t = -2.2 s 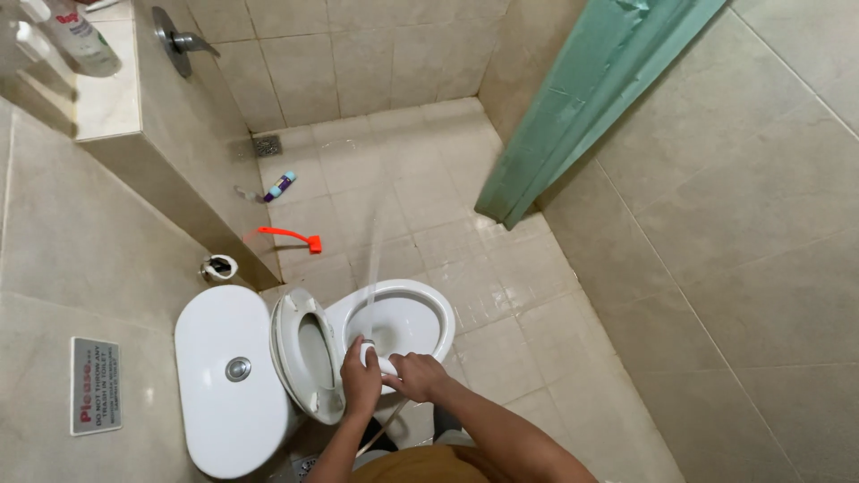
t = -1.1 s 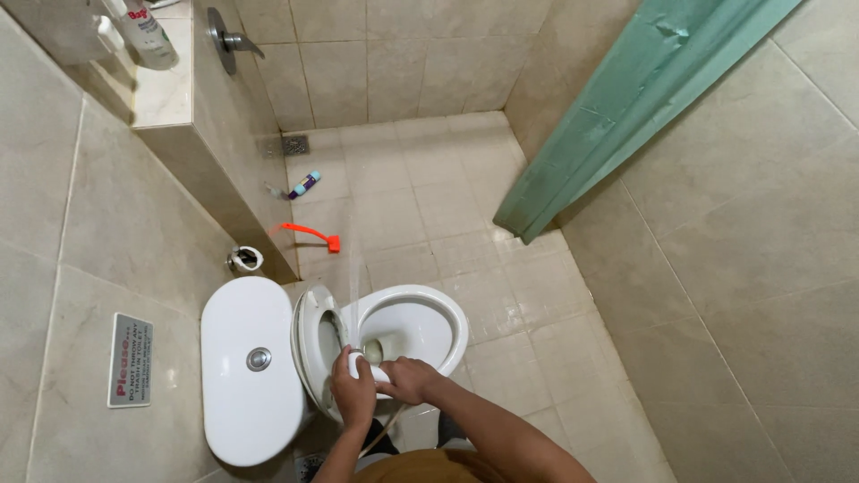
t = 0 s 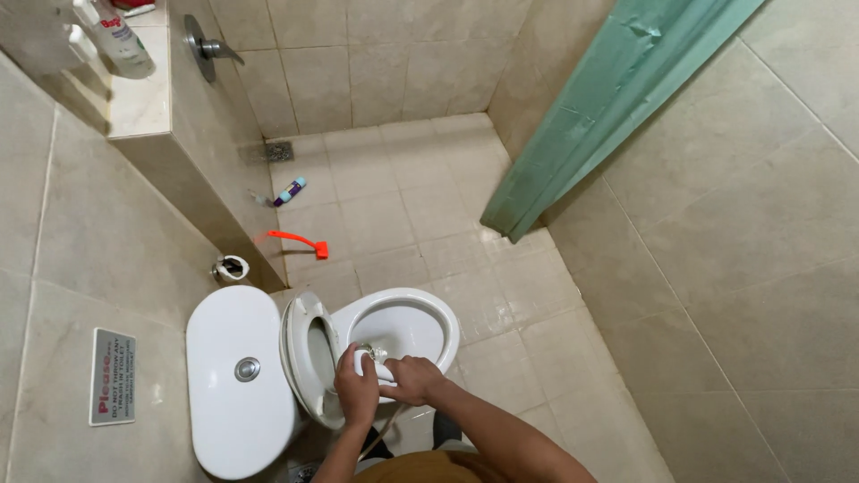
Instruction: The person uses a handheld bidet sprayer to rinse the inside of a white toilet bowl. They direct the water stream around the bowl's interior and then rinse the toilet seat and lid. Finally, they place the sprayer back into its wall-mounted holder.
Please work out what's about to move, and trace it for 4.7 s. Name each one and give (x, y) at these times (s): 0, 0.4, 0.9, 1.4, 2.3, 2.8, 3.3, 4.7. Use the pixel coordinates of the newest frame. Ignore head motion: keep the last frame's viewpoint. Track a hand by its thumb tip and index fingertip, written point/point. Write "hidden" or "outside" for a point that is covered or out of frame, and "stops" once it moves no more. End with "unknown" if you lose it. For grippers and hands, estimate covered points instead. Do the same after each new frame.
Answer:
white handheld bidet sprayer with hose: (377, 369) (374, 373) (377, 365) (392, 345) (388, 355) (391, 337) (389, 320) (367, 295)
left hand: (364, 354)/(355, 343) (362, 360)/(353, 349) (364, 353)/(355, 343) (378, 337)/(365, 331) (370, 354)/(352, 351) (375, 334)/(356, 332) (373, 317)/(354, 317) (354, 289)/(326, 283)
right hand: (377, 390)/(394, 374) (376, 394)/(391, 379) (378, 387)/(394, 366) (405, 360)/(412, 345) (404, 367)/(403, 349) (406, 346)/(408, 331) (406, 325)/(404, 314) (382, 308)/(378, 293)

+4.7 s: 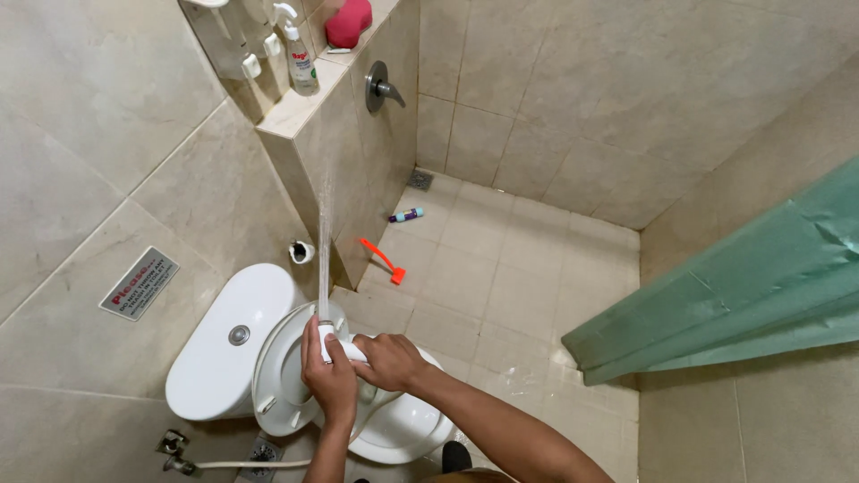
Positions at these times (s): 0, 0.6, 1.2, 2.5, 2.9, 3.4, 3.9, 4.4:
white handheld bidet sprayer with hose: (342, 347) (343, 339) (356, 332) (364, 359) (372, 368) (374, 363) (373, 339) (371, 340)
left hand: (328, 337)/(314, 317) (330, 328)/(315, 308) (343, 320)/(330, 298) (351, 349)/(341, 332) (357, 360)/(349, 345) (361, 353)/(352, 339) (362, 327)/(354, 309) (361, 327)/(352, 308)
right hand: (350, 366)/(361, 350) (353, 359)/(362, 343) (363, 349)/(374, 338) (372, 378)/(379, 367) (378, 388)/(388, 379) (379, 384)/(393, 371) (379, 362)/(380, 336) (377, 361)/(377, 337)

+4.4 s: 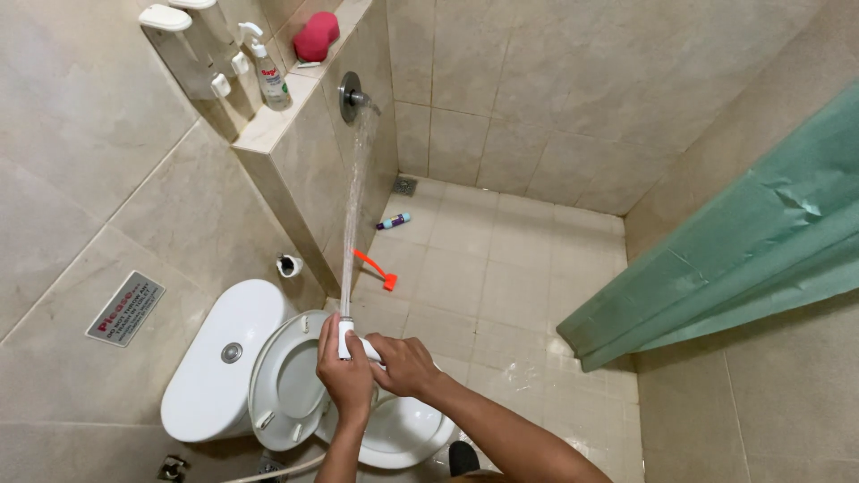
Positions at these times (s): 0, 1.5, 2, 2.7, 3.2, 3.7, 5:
white handheld bidet sprayer with hose: (360, 345) (361, 358) (366, 377) (363, 364) (366, 350) (367, 351) (353, 389)
left hand: (348, 333)/(338, 315) (347, 349)/(337, 334) (351, 370)/(344, 358) (350, 356)/(341, 343) (351, 344)/(345, 329) (353, 343)/(346, 329) (340, 380)/(333, 368)
right hand: (368, 365)/(366, 342) (368, 377)/(377, 359) (372, 395)/(385, 379) (369, 383)/(378, 365) (372, 371)/(381, 355) (374, 371)/(385, 356) (359, 404)/(374, 388)

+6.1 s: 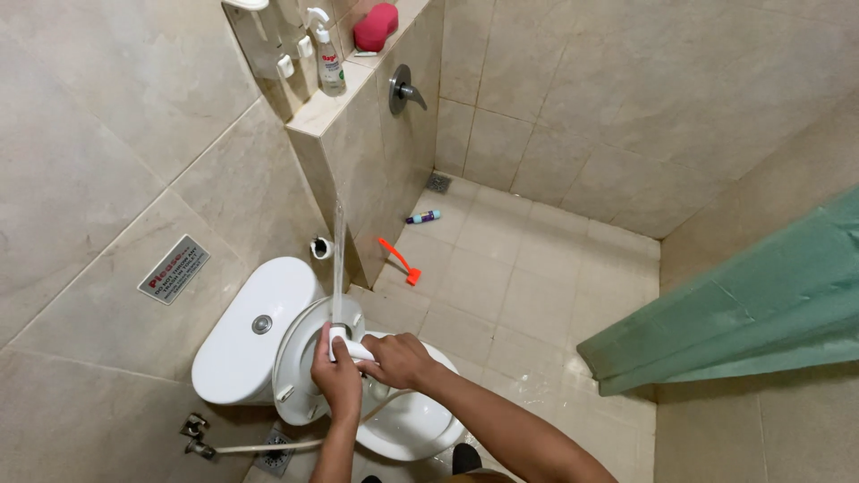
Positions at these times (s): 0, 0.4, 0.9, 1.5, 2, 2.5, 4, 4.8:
white handheld bidet sprayer with hose: (350, 346) (347, 336) (358, 332) (367, 330) (375, 326) (380, 322) (358, 345) (372, 333)
left hand: (336, 338)/(329, 323) (332, 328)/(322, 310) (344, 323)/(335, 302) (353, 321)/(346, 300) (363, 317)/(355, 294) (370, 313)/(363, 290) (345, 342)/(337, 322) (358, 328)/(351, 308)
right hand: (357, 367)/(372, 350) (353, 360)/(366, 341) (362, 354)/(375, 336) (370, 351)/(384, 335) (378, 347)/(391, 331) (382, 342)/(393, 327) (364, 368)/(380, 349) (375, 356)/(393, 340)

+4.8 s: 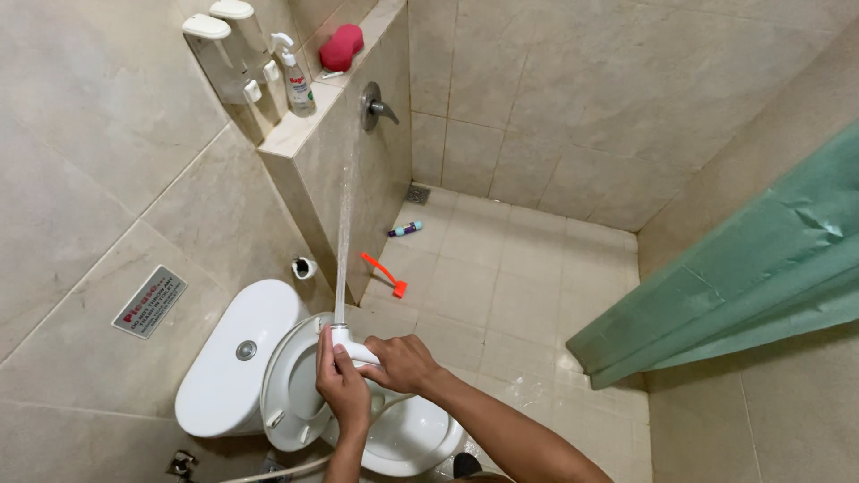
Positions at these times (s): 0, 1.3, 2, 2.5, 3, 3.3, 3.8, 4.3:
white handheld bidet sprayer with hose: (352, 349) (356, 350) (325, 376) (332, 388) (340, 390) (335, 368) (348, 382) (350, 381)
left hand: (337, 345)/(328, 326) (346, 353)/(339, 337) (323, 364)/(309, 356) (330, 376)/(315, 370) (336, 377)/(321, 372) (329, 355)/(316, 348) (342, 371)/(329, 365) (344, 368)/(331, 364)
right hand: (357, 372)/(374, 354) (359, 378)/(361, 345) (339, 399)/(335, 370) (347, 410)/(342, 383) (353, 412)/(348, 384) (349, 392)/(344, 362) (359, 405)/(356, 377) (363, 400)/(359, 375)

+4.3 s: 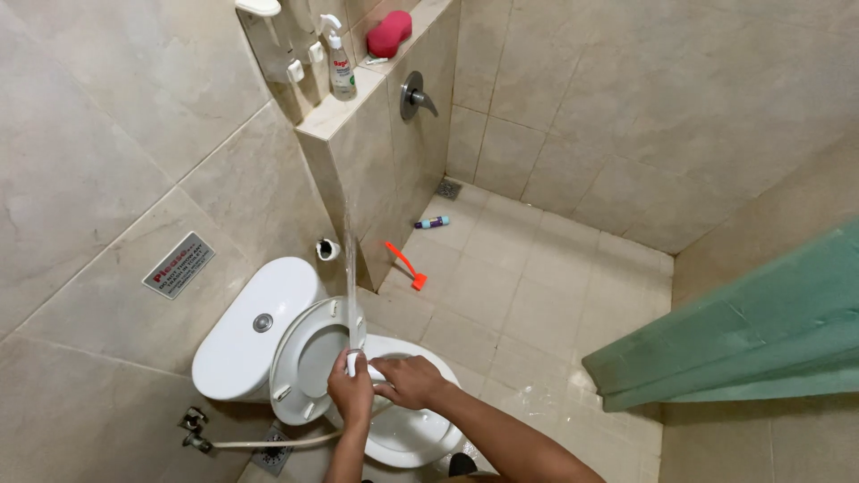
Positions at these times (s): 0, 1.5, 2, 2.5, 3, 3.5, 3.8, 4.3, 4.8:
white handheld bidet sprayer with hose: (364, 368) (400, 418) (417, 379) (427, 387) (431, 386) (431, 357) (439, 360) (439, 354) (448, 365)
left hand: (359, 354)/(347, 347) (392, 404)/(382, 399) (406, 368)/(398, 366) (417, 377)/(410, 379) (425, 375)/(415, 378) (420, 344)/(405, 339) (428, 347)/(415, 340) (431, 341)/(417, 333) (440, 352)/(427, 344)
right hand: (374, 388)/(372, 362) (409, 437)/(410, 414) (427, 397)/(428, 380) (437, 399)/(445, 386) (445, 400)/(453, 388) (440, 373)/(441, 358) (448, 376)/(451, 362) (447, 372)/(452, 359) (456, 382)/(460, 372)

